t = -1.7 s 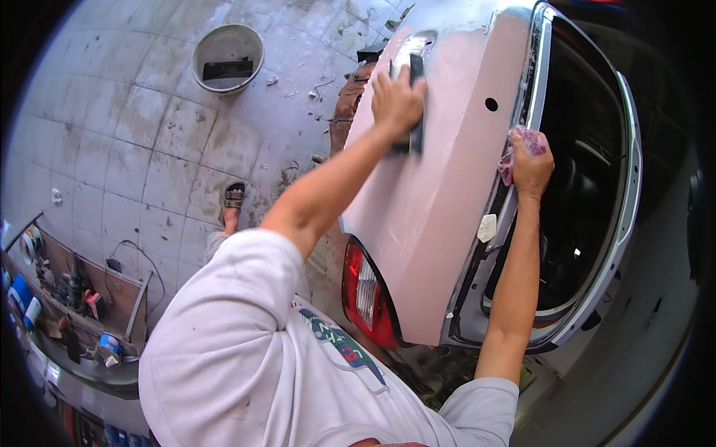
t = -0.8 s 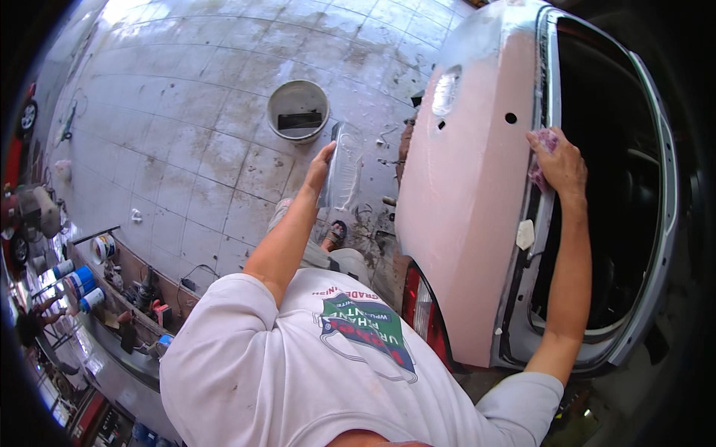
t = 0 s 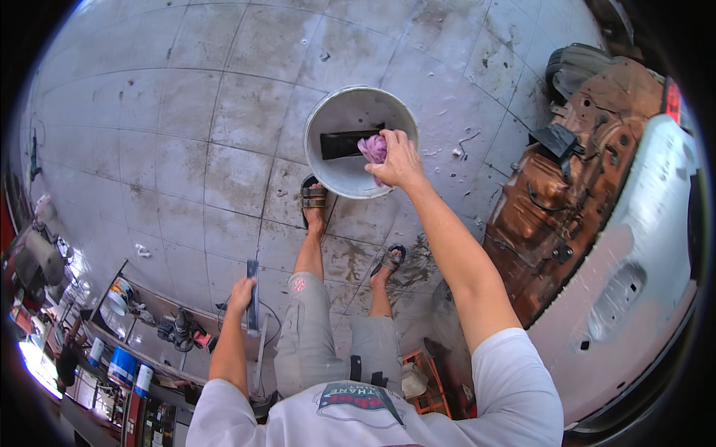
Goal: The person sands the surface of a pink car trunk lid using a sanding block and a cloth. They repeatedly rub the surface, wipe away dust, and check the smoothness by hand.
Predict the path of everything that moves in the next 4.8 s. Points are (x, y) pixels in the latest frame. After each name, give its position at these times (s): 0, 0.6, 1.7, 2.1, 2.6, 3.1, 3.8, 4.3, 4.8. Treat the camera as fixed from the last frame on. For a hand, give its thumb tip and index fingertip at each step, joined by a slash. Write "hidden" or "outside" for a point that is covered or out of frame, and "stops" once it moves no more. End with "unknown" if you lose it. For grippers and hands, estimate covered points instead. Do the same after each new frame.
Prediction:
white sanding block wrapped in black sandpaper: (253, 296) (262, 333) (234, 301) (266, 345) (270, 340) outside (504, 428) (491, 425) (499, 428)
pink-purple cloth: (374, 150) (381, 145) (610, 348) (510, 408) (524, 436) (467, 441) (493, 425) (506, 416) (515, 420)
left hand: (254, 279)/(254, 281) (264, 316)/(268, 320) (233, 289)/(237, 288) (263, 335)/(264, 331) (268, 334)/(268, 321) outside (554, 401)/(560, 366) (654, 278)/(646, 235) (615, 345)/(625, 298)
right hand: (375, 168)/(387, 135) (372, 140)/(385, 129) (596, 343)/(604, 332) (502, 408)/(504, 403) (518, 435)/(531, 433) (494, 446)/(493, 429) (515, 439)/(522, 425) (505, 431)/(509, 418) (505, 435)/(516, 424)

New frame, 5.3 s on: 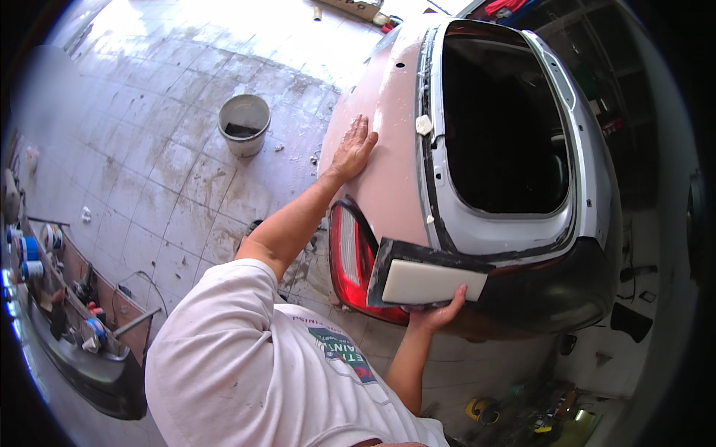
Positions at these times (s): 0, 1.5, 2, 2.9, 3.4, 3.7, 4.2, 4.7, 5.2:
white sanding block wrapped in black sandpaper: (431, 279) (429, 266) (448, 288) (449, 318) (443, 311) (441, 311) (446, 301) (444, 271) (394, 163)
pink-purple cloth: (416, 307) (415, 297) hidden hidden hidden hidden hidden (424, 300) (390, 209)
right hand: (466, 288)/(446, 270) (464, 278)/(457, 264) (485, 302)/(478, 288) (459, 319)/(479, 321) (477, 320)/(474, 302) (459, 319)/(470, 314) (482, 312)/(478, 292) (478, 281)/(471, 263) (406, 152)/(409, 153)

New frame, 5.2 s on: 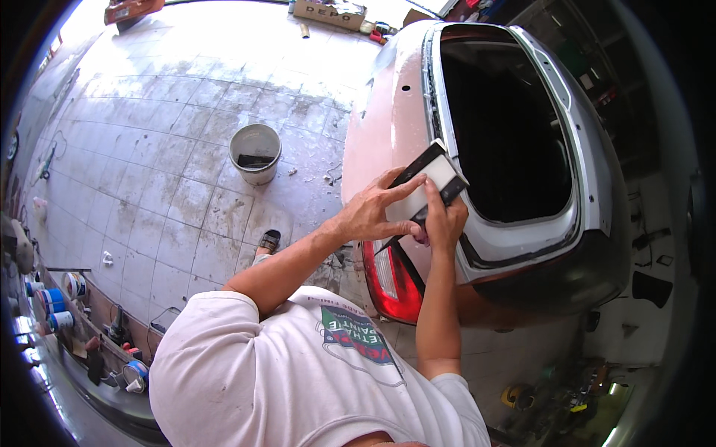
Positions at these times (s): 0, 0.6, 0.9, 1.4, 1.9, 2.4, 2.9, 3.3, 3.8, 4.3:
white sanding block wrapped in black sandpaper: (420, 192) (361, 130) (378, 124) (362, 96) (389, 99) (365, 100) (367, 135) (373, 106) (369, 121) (371, 122)
pink-purple cloth: (421, 232) (408, 121) (422, 111) (405, 70) (423, 84) (416, 77) (418, 79) (423, 83) stops
left hand: (419, 232)/(418, 168) (371, 122)/(362, 121) (391, 120)/(375, 111) (383, 101)/(383, 100) (396, 88)/(384, 81) (369, 87)/(360, 76) (378, 124)/(369, 117) (381, 94)/(377, 89) (381, 105)/(374, 97) (385, 107)/(377, 100)
right hand: (429, 181)/(430, 179) (402, 105)/(416, 97) (407, 117)/(415, 102) (409, 76)/(425, 66) (415, 78)/(433, 76) (415, 73)/(431, 72) (417, 78)/(433, 76) (421, 80)/(433, 75) stops

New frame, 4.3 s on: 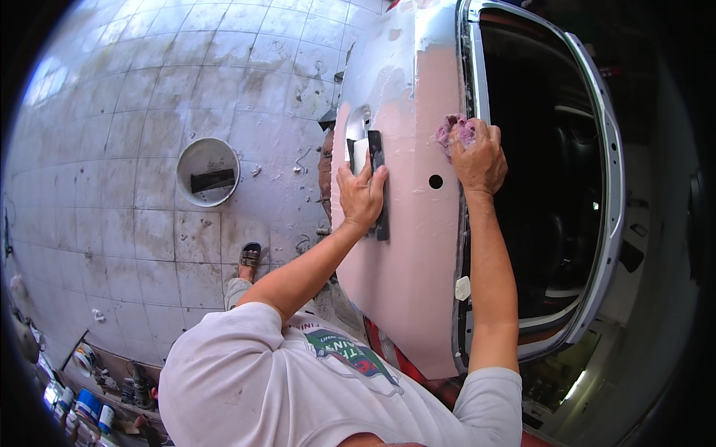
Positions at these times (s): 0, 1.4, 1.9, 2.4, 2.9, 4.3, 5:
white sanding block wrapped in black sandpaper: (368, 182) (382, 141) (373, 110) (367, 109) (382, 131) (388, 168) (383, 108)
pink-purple cloth: (456, 134) (449, 122) (455, 120) (453, 120) (455, 120) stops
left hand: (390, 160)/(374, 138) (398, 135)/(391, 116) (388, 97)/(368, 77) (384, 97)/(377, 83) (394, 119)/(390, 104) (402, 151)/(396, 130) (392, 102)/(386, 85)
right hand: (455, 129)/(472, 121) (450, 122)/(469, 115) (451, 119)/(467, 103) (435, 123)/(458, 111) (440, 120)/(460, 111) stops

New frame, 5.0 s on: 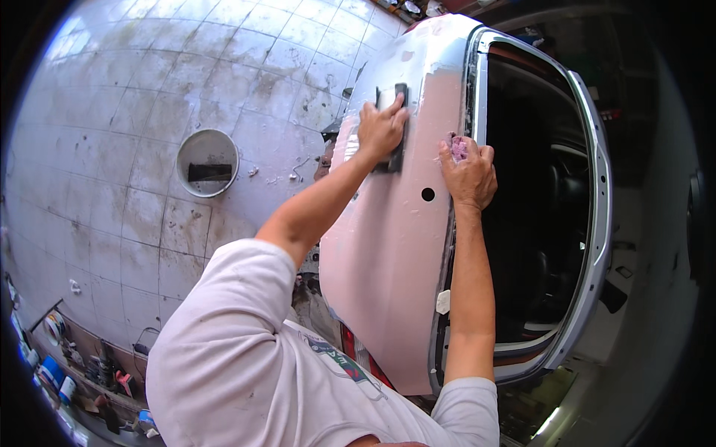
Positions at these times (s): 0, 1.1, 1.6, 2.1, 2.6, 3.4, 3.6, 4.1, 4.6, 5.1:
white sanding block wrapped in black sandpaper: (389, 127) (358, 201) (367, 186) (370, 185) (382, 184) (390, 209) (369, 126) (444, 161) (425, 153) (430, 159)
left hand: (399, 123)/(396, 107) (376, 187)/(373, 165) (384, 169)/(380, 149) (389, 172)/(384, 152) (397, 173)/(391, 153) (405, 202)/(403, 176) (392, 123)/(386, 111) (464, 170)/(463, 120) (406, 95)/(403, 81) (391, 135)/(396, 115)
right hand: (444, 148)/(462, 144) (449, 151)/(467, 148) (449, 150)/(467, 148) (448, 150)/(466, 147) (448, 149)/(466, 146) (449, 151)/(468, 149) (446, 149)/(466, 147) (464, 141)/(469, 146) (453, 139)/(455, 147) (455, 142)/(459, 150)

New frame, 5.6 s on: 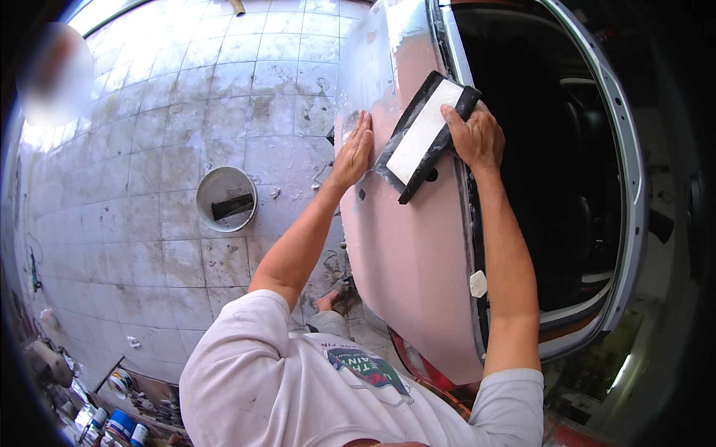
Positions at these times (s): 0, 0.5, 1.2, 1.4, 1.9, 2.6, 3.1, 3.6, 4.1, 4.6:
white sanding block wrapped in black sandpaper: (425, 133) (418, 126) (236, 382) (263, 400) (230, 367) (191, 335) (213, 370) (196, 348) (187, 333) (212, 361)
pink-purple cloth: hidden hidden (434, 96) (435, 95) (458, 104) (238, 216) (243, 229) (252, 217) (430, 164) (455, 344)
left hand: (369, 130)/(365, 112) (433, 151)/(419, 102) (246, 374)/(234, 374) (272, 397)/(262, 399) (242, 370)/(231, 369) (199, 337)/(189, 327) (216, 370)/(214, 366) (198, 344)/(196, 340) (191, 332)/(185, 321) (211, 353)/(212, 353)
right hand: (444, 105)/(454, 113) (434, 101)/(452, 107) (424, 94)/(442, 81) (423, 101)/(437, 78) (444, 97)/(454, 86) (243, 219)/(241, 209) (241, 225)/(250, 217) (257, 219)/(255, 206) (395, 182)/(393, 165) (430, 350)/(428, 344)

